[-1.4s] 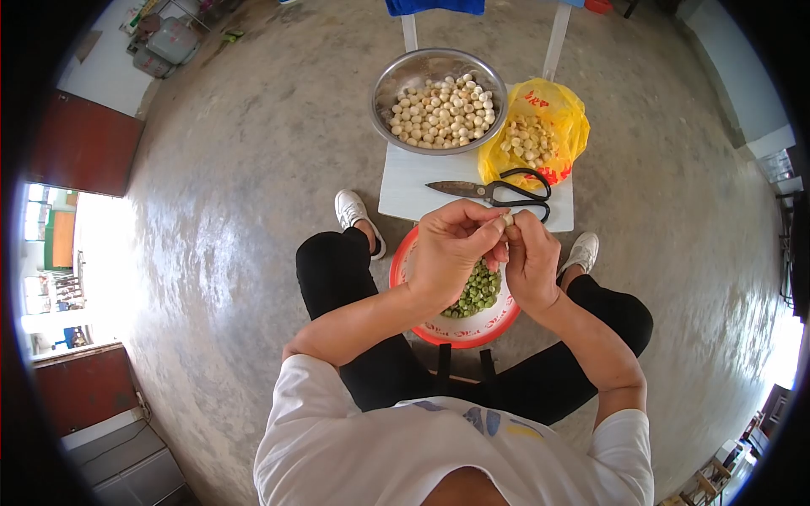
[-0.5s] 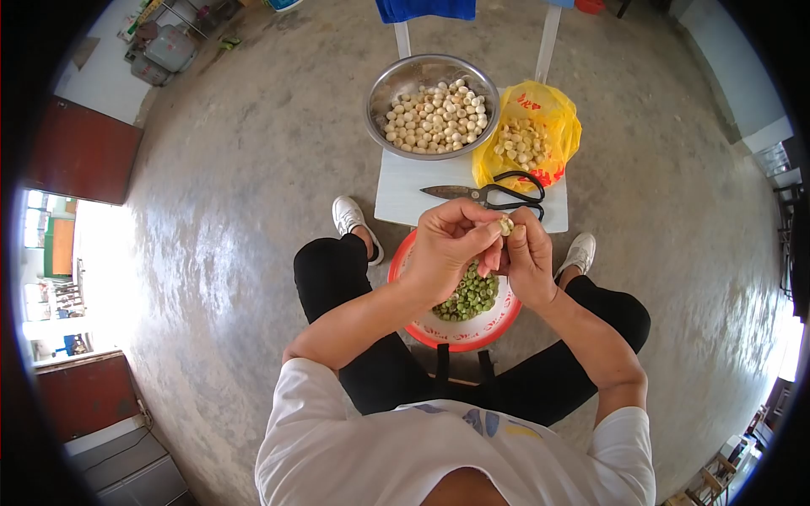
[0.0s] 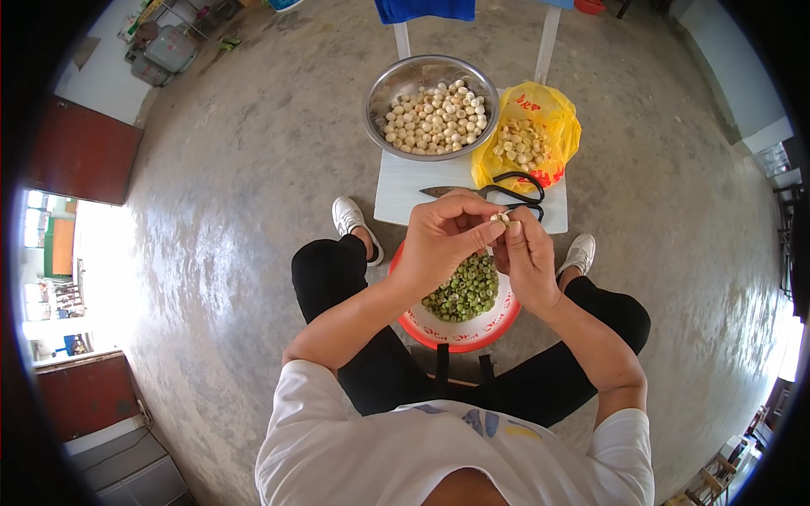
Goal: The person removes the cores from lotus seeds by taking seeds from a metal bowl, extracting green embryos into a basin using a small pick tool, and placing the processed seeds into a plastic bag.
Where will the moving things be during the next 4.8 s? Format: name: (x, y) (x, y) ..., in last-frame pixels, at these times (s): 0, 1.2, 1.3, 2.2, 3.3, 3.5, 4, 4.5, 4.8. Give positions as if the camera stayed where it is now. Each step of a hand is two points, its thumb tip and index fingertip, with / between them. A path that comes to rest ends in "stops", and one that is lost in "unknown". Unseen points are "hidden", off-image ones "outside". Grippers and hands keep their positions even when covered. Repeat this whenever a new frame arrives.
blue-handled metal pick: hidden hidden (519, 231) (505, 233) (516, 247) (517, 248) (496, 398) (522, 375) (475, 374)
pale lotus seed: (500, 219) (495, 218) (491, 213) (491, 213) (461, 214) (453, 217) (480, 298) (516, 436) hidden
left hand: (496, 225)/(500, 211) (481, 227)/(494, 211) (478, 223)/(489, 206) (485, 220)/(487, 212) (453, 205)/(459, 209) (445, 209)/(449, 213) (463, 216)/(466, 219) (510, 429)/(518, 423) outside
right hand: (510, 221)/(502, 238) (510, 225)/(506, 242) (504, 232)/(504, 236) (494, 236)/(498, 221) (490, 265)/(482, 243) (500, 268)/(491, 248) (450, 300)/(398, 287) (455, 283)/(403, 264) (462, 285)/(405, 265)

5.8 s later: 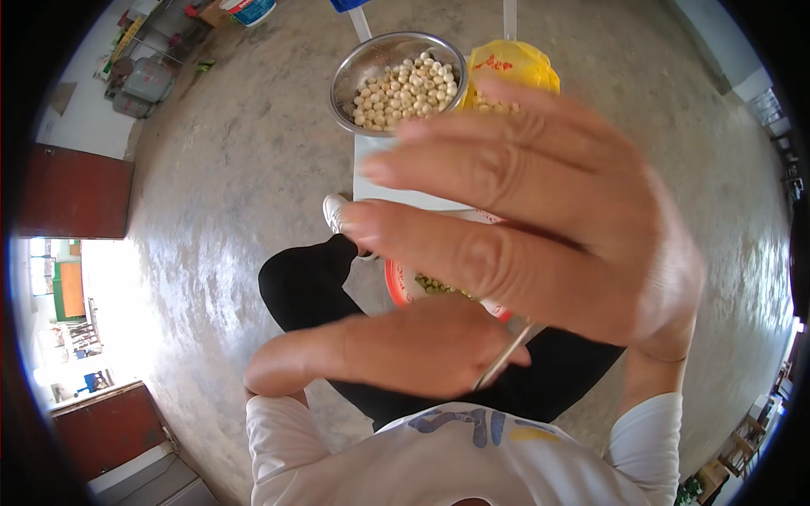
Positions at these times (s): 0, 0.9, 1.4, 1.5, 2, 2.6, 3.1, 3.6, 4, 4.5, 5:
blue-handled metal pick: (506, 353) hidden hidden hidden (475, 143) (471, 163) (466, 164) (466, 162) (466, 165) (467, 170) (469, 176)
pale lotus seed: hidden hidden (412, 84) (422, 85) (432, 122) (440, 135) (444, 134) (449, 136) (451, 139) (453, 145) (460, 156)
left hand: (480, 369)/(489, 366) (407, 96)/(399, 86) (415, 93)/(409, 86) (424, 90)/(422, 80) (413, 113)/(442, 113) (425, 128)/(442, 118) (432, 128)/(450, 124) (439, 132)/(455, 129) (442, 139)/(455, 131) (447, 145)/(456, 135) (456, 159)/(462, 148)
right hand: (485, 250)/(400, 228) (487, 268)/(462, 251) (485, 255)/(478, 243) (480, 243)/(468, 227) (490, 169)/(476, 161) (483, 184)/(473, 177) (473, 180)/(473, 175) (474, 183)/(477, 178) (474, 185)/(477, 182) (474, 195)/(470, 184) (472, 195)/(457, 177)

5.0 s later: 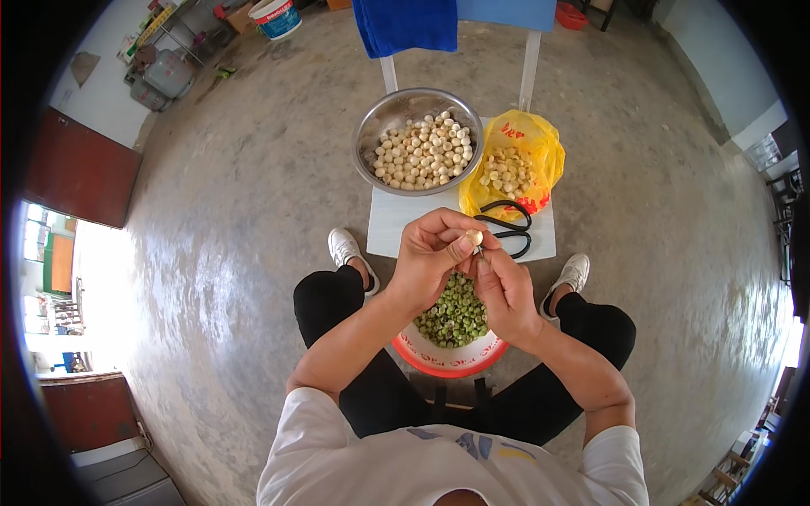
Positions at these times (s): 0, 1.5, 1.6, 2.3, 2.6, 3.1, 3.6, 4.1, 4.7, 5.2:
pale lotus seed: (475, 237) (483, 257) (481, 258) (496, 263) (484, 271) (478, 275) (486, 276) (487, 270) (483, 266) (485, 263)
left hand: (471, 240)/(477, 229) (468, 258)/(465, 242) (466, 255)/(462, 244) (475, 281)/(477, 261) (477, 279)/(484, 261) (482, 286)/(487, 262) (491, 284)/(498, 265) (485, 278)/(497, 263) (475, 267)/(489, 259) (477, 263)/(486, 254)
right hand: (479, 267)/(468, 250) (486, 268)/(488, 255) (486, 267)/(486, 256) (499, 270)/(496, 272) (484, 278)/(488, 279) (483, 280)/(489, 277) (483, 279)/(482, 279) (494, 276)/(470, 275) (485, 277)/(484, 278) (486, 264)/(485, 268)

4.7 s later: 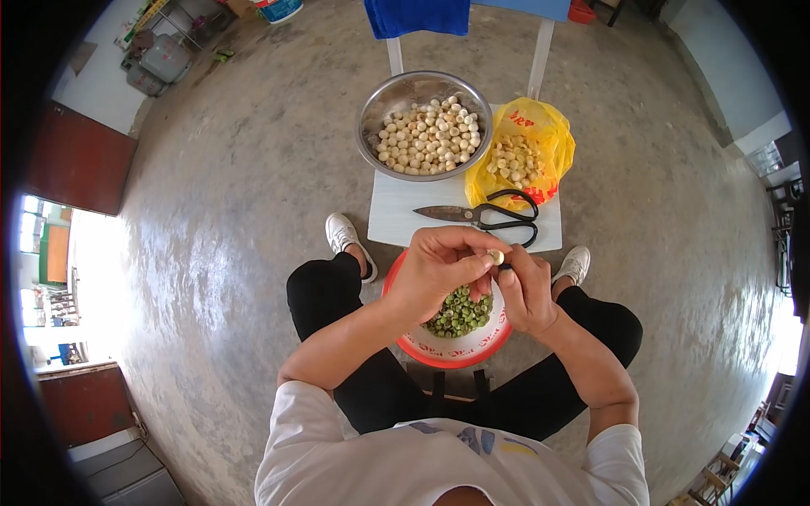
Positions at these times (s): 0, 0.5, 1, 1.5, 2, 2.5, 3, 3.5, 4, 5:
pale lotus seed: (495, 257) (497, 254) (494, 251) (494, 235) (478, 238) (448, 188) hidden hidden hidden hidden
left hand: (487, 258)/(502, 250) (491, 254)/(499, 245) (487, 254)/(496, 243) (491, 244)/(495, 223) (487, 249)/(485, 230) (456, 194)/(452, 182) (499, 152)/(504, 132) (394, 149)/(396, 134) (402, 160)/(406, 151) (453, 208)/(473, 202)
right hand: (497, 269)/(495, 270) (498, 255)/(496, 259) (502, 248)/(480, 259) (498, 246)/(497, 245) (499, 264)/(490, 237) (511, 267)/(495, 239) (494, 294)/(479, 274) (480, 311)/(470, 303) (481, 308)/(469, 300) (489, 252)/(486, 243)

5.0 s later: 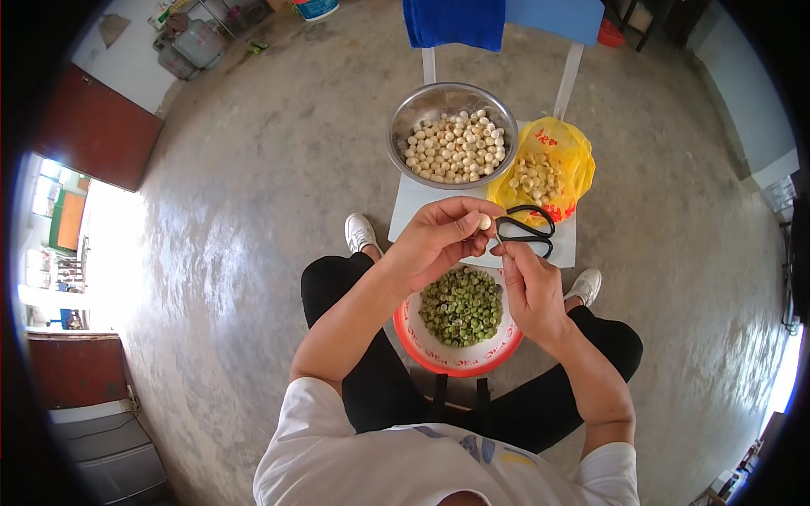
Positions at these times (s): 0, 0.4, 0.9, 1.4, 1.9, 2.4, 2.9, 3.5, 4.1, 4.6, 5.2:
blue-handled metal pick: (497, 239) (496, 241) (496, 243) (497, 251) (494, 260) (492, 269) (489, 279) (498, 263) (507, 247) hidden hidden
pale lotus seed: (483, 221) (485, 224) (486, 224) (489, 232) (496, 254) (495, 246) (509, 264) (506, 260) (518, 258) (502, 263) (507, 265)
left hand: (476, 215)/(496, 211) (480, 215)/(497, 221) (484, 222)/(496, 223) (493, 232)/(502, 228) (498, 260)/(508, 247) (503, 258)/(511, 243) (514, 280)/(529, 260) (500, 263)/(493, 247) (486, 286)/(491, 263) (495, 266)/(503, 256) (501, 265)/(501, 258)
right hand: (506, 261)/(503, 252) (503, 260)/(500, 251) (502, 262)/(499, 251) (498, 266)/(489, 265) (500, 273)/(492, 271) (506, 271)/(503, 257) (508, 276)/(502, 266) (508, 271)/(510, 256) (522, 265)/(515, 264) (502, 270)/(505, 272) (508, 267)/(514, 272)

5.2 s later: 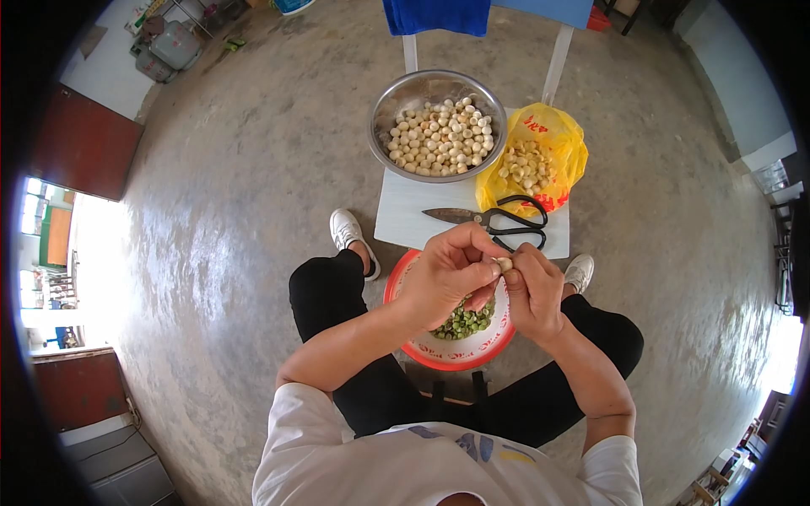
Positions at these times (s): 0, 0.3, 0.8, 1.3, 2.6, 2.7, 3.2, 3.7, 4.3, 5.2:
blue-handled metal pick: hidden hidden hidden (512, 266) (532, 258) (530, 260) (532, 255) (560, 255) (552, 258) (539, 253)
pale lotus seed: (502, 264) (508, 258) (506, 260) (505, 250) (498, 242) (498, 244) (504, 247) (503, 240) (503, 252) (496, 243)
left hand: (496, 266)/(496, 258) (501, 260)/(501, 255) (501, 261)/(496, 254) (497, 246)/(495, 242) (494, 247)/(488, 248) (493, 249)/(488, 250) (496, 253)/(498, 247) (495, 234)/(496, 240) (497, 250)/(497, 248) (491, 245)/(489, 234)
right hand: (503, 266)/(510, 271) (508, 259)/(509, 270) (518, 261)/(500, 273) (526, 237)/(505, 271) (508, 254)/(508, 235) (507, 257)/(506, 236) (513, 254)/(510, 237) (527, 250)/(529, 239) (514, 262)/(513, 242) (505, 251)/(509, 240)

